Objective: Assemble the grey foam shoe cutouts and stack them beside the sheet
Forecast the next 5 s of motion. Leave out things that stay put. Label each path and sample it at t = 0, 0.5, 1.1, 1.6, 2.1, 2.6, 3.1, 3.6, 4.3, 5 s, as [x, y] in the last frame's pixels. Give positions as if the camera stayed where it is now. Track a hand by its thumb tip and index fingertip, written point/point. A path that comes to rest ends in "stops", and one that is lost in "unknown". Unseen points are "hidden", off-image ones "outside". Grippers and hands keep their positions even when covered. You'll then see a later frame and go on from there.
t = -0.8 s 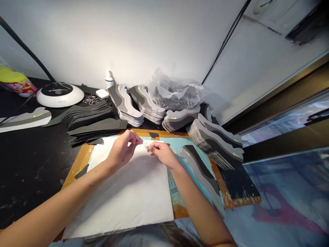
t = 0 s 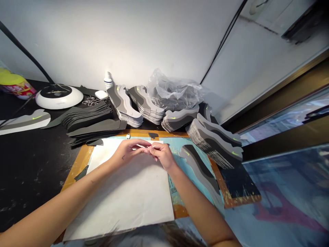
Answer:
grey wavy foam cutout with green swoosh: [25, 122] [25, 122] [25, 122] [25, 122] [25, 122] [25, 122] [25, 122] [25, 122] [25, 122] [4, 127]
thin white string: [149, 148] [148, 145] [148, 147] [148, 149] [145, 147] [144, 147] [146, 145] [145, 144] [149, 135] [149, 135]
left hand: [148, 149]/[150, 146] [144, 145]/[145, 147] [146, 148]/[148, 149] [147, 150]/[148, 152] [144, 146]/[142, 147] [146, 147]/[141, 149] [146, 144]/[144, 148] [147, 142]/[144, 149] [110, 154]/[113, 142] [22, 137]/[17, 130]
right hand: [148, 146]/[148, 155] [153, 141]/[149, 148] [154, 142]/[150, 150] [151, 143]/[150, 154] [147, 148]/[147, 148] [149, 146]/[146, 148] [149, 144]/[147, 145] [144, 148]/[144, 140] [169, 143]/[165, 142] [146, 158]/[146, 141]

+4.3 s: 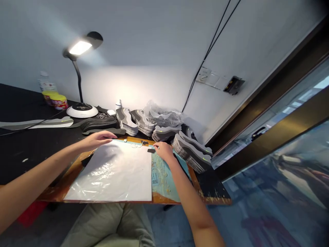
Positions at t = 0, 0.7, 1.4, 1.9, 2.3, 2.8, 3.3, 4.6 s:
grey wavy foam cutout with green swoosh: [41, 123] [37, 126] [42, 126] [65, 144] [92, 165] [114, 166] [117, 164] [117, 155]
black foam strip: [104, 130] [104, 130] [104, 130] [104, 130] [104, 130] [104, 130] [106, 131] [116, 166]
left hand: [115, 141]/[116, 138] [58, 129]/[56, 125] [67, 122]/[64, 120] unknown
right hand: [155, 147]/[152, 147] [137, 156]/[138, 145] [139, 153]/[139, 148] [138, 155]/[136, 151] [139, 156]/[137, 150] [143, 151]/[139, 147] [136, 161]/[132, 153] [136, 163]/[136, 162]

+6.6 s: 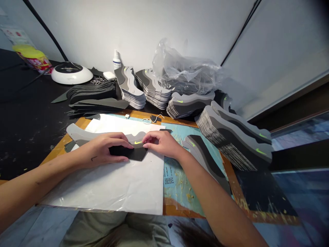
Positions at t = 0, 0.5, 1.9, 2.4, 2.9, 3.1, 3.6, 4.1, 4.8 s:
right hand: [143, 146]/[143, 145] [144, 147]/[143, 145] [138, 152]/[139, 147] [140, 151]/[143, 147] [140, 148]/[142, 146] stops

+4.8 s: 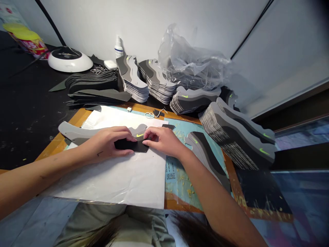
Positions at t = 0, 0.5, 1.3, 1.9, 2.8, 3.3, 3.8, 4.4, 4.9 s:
grey wavy foam cutout with green swoosh: [105, 133] [105, 133] [106, 134] [105, 134] [104, 136] [103, 138] [107, 139] [109, 138] [110, 138]
left hand: [132, 149]/[135, 142] [131, 149]/[135, 142] [132, 149]/[136, 142] [132, 149]/[136, 142] [130, 145]/[131, 143] [131, 146]/[130, 145] [120, 146]/[118, 144] [121, 144]/[118, 143] [120, 143]/[120, 142]
right hand: [144, 143]/[145, 141] [144, 142]/[145, 141] [149, 131]/[148, 133] [148, 133]/[147, 134] [138, 147]/[141, 146] [132, 151]/[138, 149] [138, 151]/[142, 151] [135, 149]/[130, 151] [142, 147]/[131, 148]

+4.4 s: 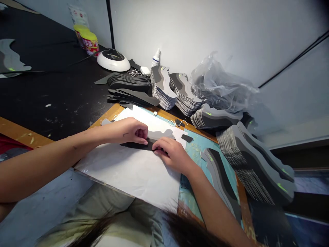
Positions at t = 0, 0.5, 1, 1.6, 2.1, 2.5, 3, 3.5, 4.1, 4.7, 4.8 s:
grey wavy foam cutout with green swoosh: [138, 134] [138, 135] [138, 134] [138, 134] [138, 134] [139, 133] [140, 134] [142, 134] [144, 136] [148, 135] [146, 131]
black foam strip: [141, 145] [142, 145] [142, 145] [142, 145] [142, 146] [143, 144] [143, 144] [141, 145] [140, 145] [150, 142] [151, 141]
left hand: [148, 143]/[144, 141] [147, 142]/[145, 141] [147, 141]/[145, 141] [146, 142]/[145, 141] [146, 143]/[144, 141] [144, 145]/[148, 141] [141, 149]/[149, 141] [140, 139]/[138, 135] [141, 140]/[140, 136] [148, 151]/[154, 130] [148, 152]/[153, 130]
right hand: [157, 151]/[153, 151] [163, 150]/[154, 148] [164, 149]/[154, 148] [162, 150]/[154, 148] [162, 150]/[154, 148] [165, 152]/[146, 148] [161, 152]/[143, 148] [140, 177]/[138, 146] [131, 178]/[134, 145] [164, 138]/[168, 120] [181, 129]/[186, 115]

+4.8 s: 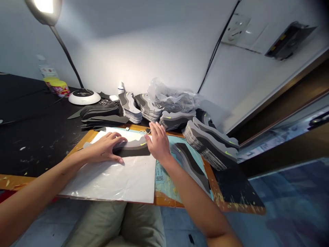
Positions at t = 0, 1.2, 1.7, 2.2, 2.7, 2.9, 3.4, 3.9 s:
grey wavy foam cutout with green swoosh: [119, 145] [120, 142] [124, 144] [123, 144] [127, 146] [127, 144] [135, 140] [193, 165]
black foam strip: [125, 152] [125, 151] [130, 153] [131, 151] [131, 155] [132, 151] [139, 147] [198, 160]
left hand: [124, 162]/[127, 143] [126, 141]/[126, 138] [130, 148]/[128, 143] [130, 147]/[127, 142] [130, 150]/[129, 143] [127, 147]/[128, 144] [127, 156]/[133, 148] [120, 144]/[123, 143]
right hand: [144, 135]/[148, 124] [130, 146]/[132, 160] [143, 137]/[144, 153] [146, 135]/[146, 150] [151, 129]/[150, 137] [155, 124]/[155, 130] [131, 140]/[154, 132] [183, 165]/[192, 141]

